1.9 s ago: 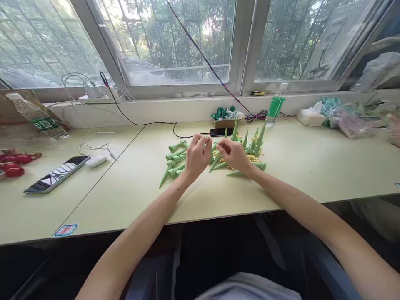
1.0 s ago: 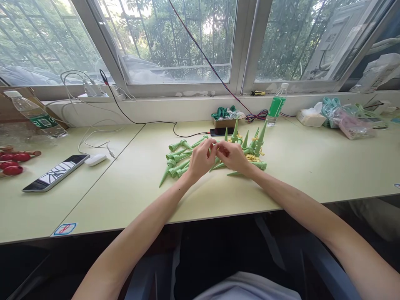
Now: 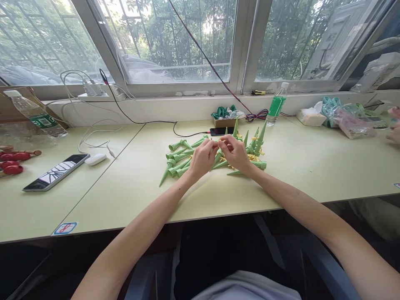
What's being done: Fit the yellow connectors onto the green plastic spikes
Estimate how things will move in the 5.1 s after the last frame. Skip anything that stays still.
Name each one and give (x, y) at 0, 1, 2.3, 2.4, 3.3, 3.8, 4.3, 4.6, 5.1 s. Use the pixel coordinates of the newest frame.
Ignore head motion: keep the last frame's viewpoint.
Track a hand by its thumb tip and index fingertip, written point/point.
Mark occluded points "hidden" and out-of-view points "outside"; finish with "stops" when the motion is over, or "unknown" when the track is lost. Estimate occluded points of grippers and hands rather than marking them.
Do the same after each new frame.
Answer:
left hand: (218, 146)/(218, 150) (216, 145)/(216, 147) (212, 146)/(205, 136) (212, 147)/(206, 138) (214, 152)/(213, 153) (214, 149)/(212, 149) stops

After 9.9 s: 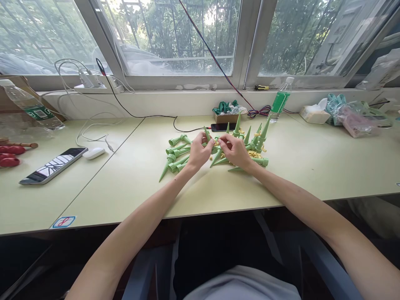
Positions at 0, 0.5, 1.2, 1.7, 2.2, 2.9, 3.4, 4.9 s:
right hand: (219, 141)/(219, 145) (216, 142)/(218, 145) (216, 143)/(219, 148) (215, 141)/(221, 149) (216, 141)/(225, 151) (216, 141)/(229, 151) (217, 140)/(229, 152) (214, 146)/(219, 150)

